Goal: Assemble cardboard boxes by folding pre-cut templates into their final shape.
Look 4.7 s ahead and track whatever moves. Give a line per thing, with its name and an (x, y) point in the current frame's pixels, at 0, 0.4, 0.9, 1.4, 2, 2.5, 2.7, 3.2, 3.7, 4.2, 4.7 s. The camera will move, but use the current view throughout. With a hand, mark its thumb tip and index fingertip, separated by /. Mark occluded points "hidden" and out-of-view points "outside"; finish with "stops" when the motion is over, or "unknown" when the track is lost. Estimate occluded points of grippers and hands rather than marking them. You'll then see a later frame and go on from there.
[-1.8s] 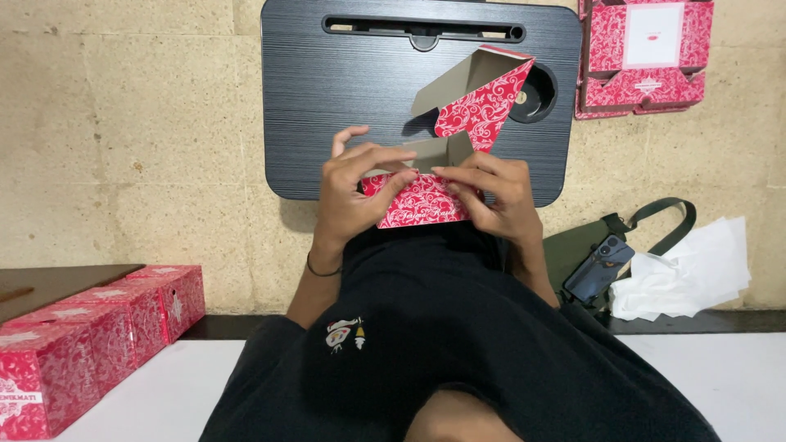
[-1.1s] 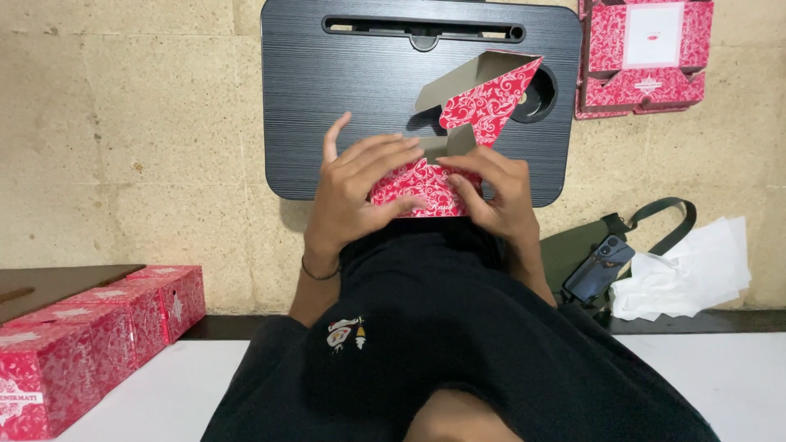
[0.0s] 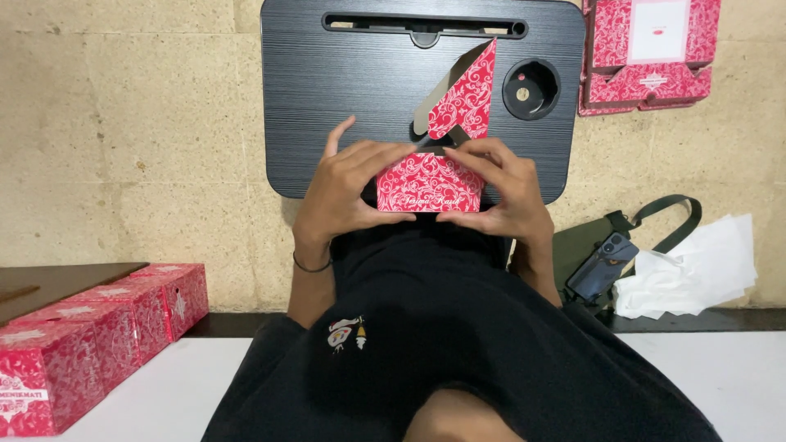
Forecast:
pink patterned cardboard box: (436, 162) (433, 162) (436, 133) (439, 108) (462, 110) (471, 114) (471, 121) (469, 119) (468, 123) stops
left hand: (418, 221)/(415, 150) (415, 219)/(413, 151) (415, 188)/(413, 139) (434, 189)/(445, 157) (405, 61)/(406, 15) (450, 98)/(456, 45) (446, 110)/(447, 54) (444, 108)/(438, 43) (430, 112)/(436, 48) (430, 122)/(437, 56) (425, 125)/(438, 66)
right hand: (438, 215)/(447, 150) (437, 213)/(450, 144) (446, 174)/(453, 132) (476, 139)/(462, 106) (516, 136)/(520, 137) (531, 117)/(541, 84) (522, 103)/(528, 89) (527, 96)/(520, 66) (531, 99)/(517, 73) (529, 110)/(520, 75) (526, 113)/(523, 75)

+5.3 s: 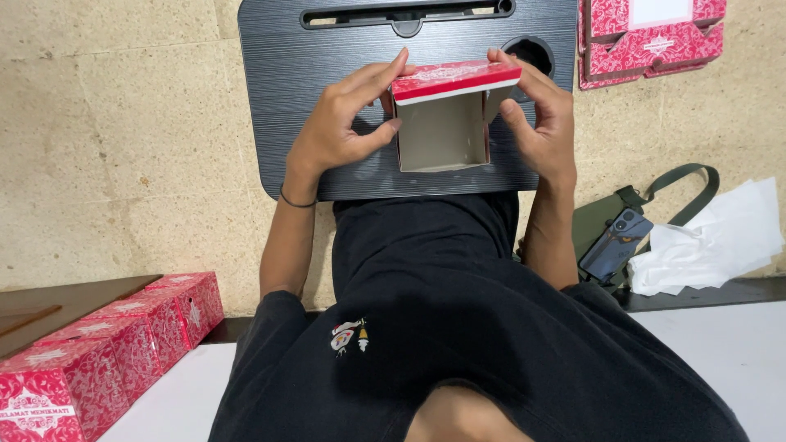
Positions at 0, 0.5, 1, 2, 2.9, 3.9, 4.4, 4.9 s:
pink patterned cardboard box: (446, 114) (447, 110) (441, 109) (425, 102) stops
left hand: (402, 121)/(404, 57) (405, 137)/(405, 76) (391, 141)/(404, 107) (394, 160)/(394, 160) (424, 166)/(410, 131) (465, 150)/(483, 127) stops
right hand: (502, 101)/(497, 57) (492, 123)/(494, 71) (496, 133)/(487, 92) (476, 142)/(478, 136) (466, 157)/(484, 120) (471, 140)/(480, 141) stops

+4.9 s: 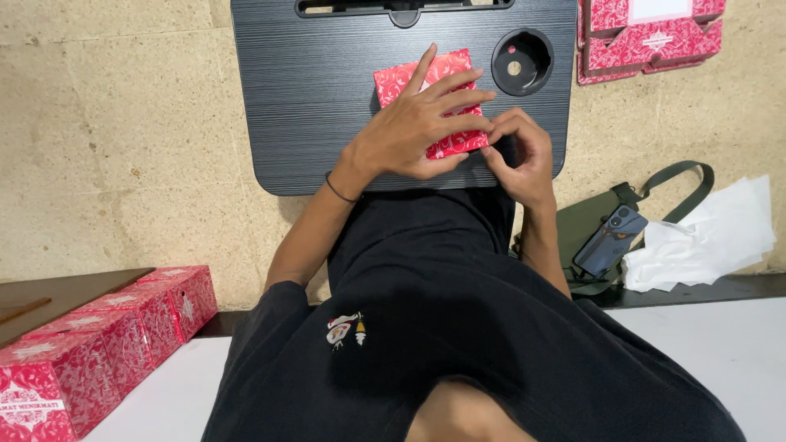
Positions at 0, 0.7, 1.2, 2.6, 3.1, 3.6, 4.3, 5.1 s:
left hand: (470, 154)/(491, 128) (465, 156)/(487, 130) (477, 157)/(494, 128) (438, 174)/(436, 137) (436, 169)/(443, 136) (436, 162)/(443, 133) (435, 162)/(445, 139) (426, 172)/(377, 75)
right hand: (482, 141)/(488, 142) (476, 148)/(483, 145) (479, 150)/(484, 145) (483, 145)/(486, 136) (479, 145)/(483, 143) (480, 145)/(485, 146) (481, 140)/(495, 136) (491, 125)/(496, 104)

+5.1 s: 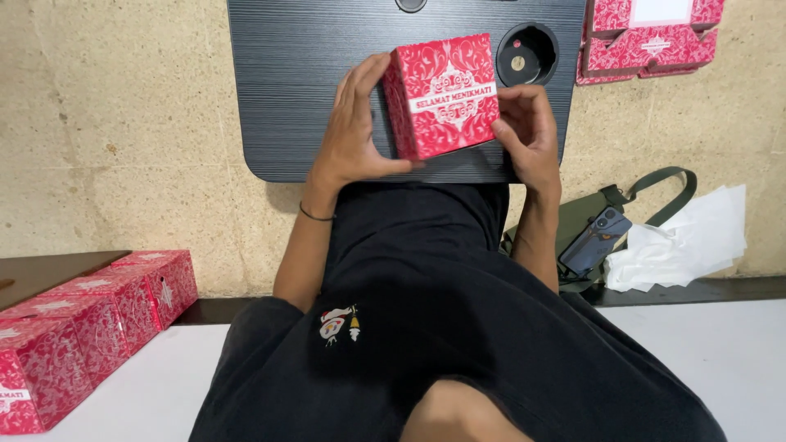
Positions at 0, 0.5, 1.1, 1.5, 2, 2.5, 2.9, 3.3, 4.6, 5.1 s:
pink patterned cardboard box: (442, 98) (437, 81) (439, 117) (412, 147) (418, 120) (385, 99) (387, 129) (389, 131) hidden hidden
left hand: (428, 166)/(384, 61) (459, 151)/(374, 71) (425, 171)/(390, 90) (361, 139)/(370, 94) (399, 172)/(361, 100) (351, 110)/(340, 82) (369, 132)/(350, 71) (383, 154)/(360, 66) unknown
right hand: (498, 122)/(504, 100) (443, 146)/(487, 85) (458, 156)/(481, 100) (428, 192)/(435, 202) (446, 156)/(487, 140) (463, 131)/(462, 82) (435, 152)/(449, 81) (421, 145)/(437, 89) (416, 142)/(422, 121) (562, 102)/(561, 93)

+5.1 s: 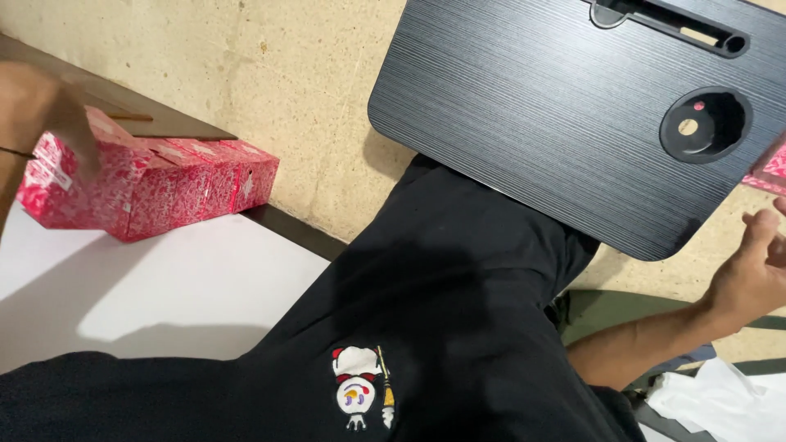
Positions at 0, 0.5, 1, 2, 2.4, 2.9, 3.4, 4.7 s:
pink patterned cardboard box: hidden (89, 179) (86, 190) (62, 204) hidden hidden hidden hidden
flat pink cardboard box template: (771, 169) (771, 169) (771, 169) (771, 169) (771, 169) outside outside outside
right hand: (772, 214)/(776, 204) (765, 212)/(768, 204) (766, 217)/(772, 207) (769, 225)/outside (774, 222)/(778, 228) outside outside/(785, 206) outside

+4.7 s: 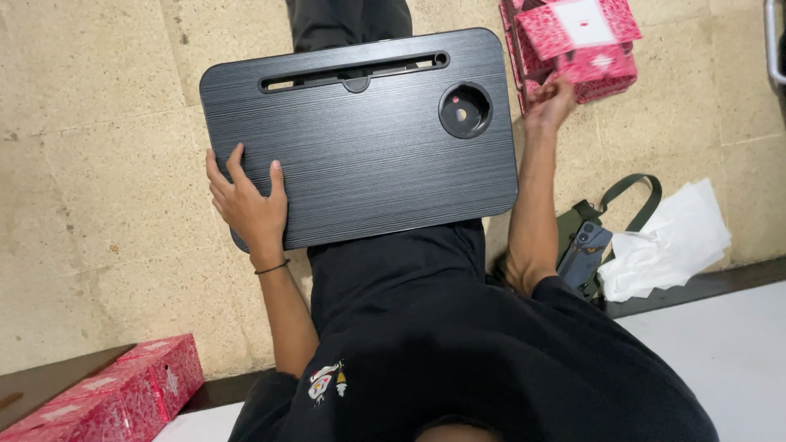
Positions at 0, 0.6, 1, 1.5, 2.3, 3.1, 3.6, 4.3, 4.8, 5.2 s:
flat pink cardboard box template: (581, 31) (583, 26) (449, 106) (446, 80) (610, 99) (452, 122) (471, 111) (459, 97) (459, 92) (448, 90)
left hand: (274, 161)/(241, 146) (278, 161)/(248, 147) (294, 191)/(309, 152) (321, 169)/(321, 156) (322, 170)/(322, 157) (371, 158)/(358, 154) (375, 158)/(361, 153) (355, 163)/(347, 159) (357, 163)/(355, 168) (348, 147)/(344, 141)
right hand: (552, 81)/(556, 88) (528, 101)/(526, 113) (354, 229)/(360, 233) (506, 150)/(488, 145) (640, 179)/(625, 163) (541, 128)/(548, 120) (551, 137)/(563, 131) (585, 118)/(591, 113) (589, 114)/(588, 102) (500, 134)/(539, 99)

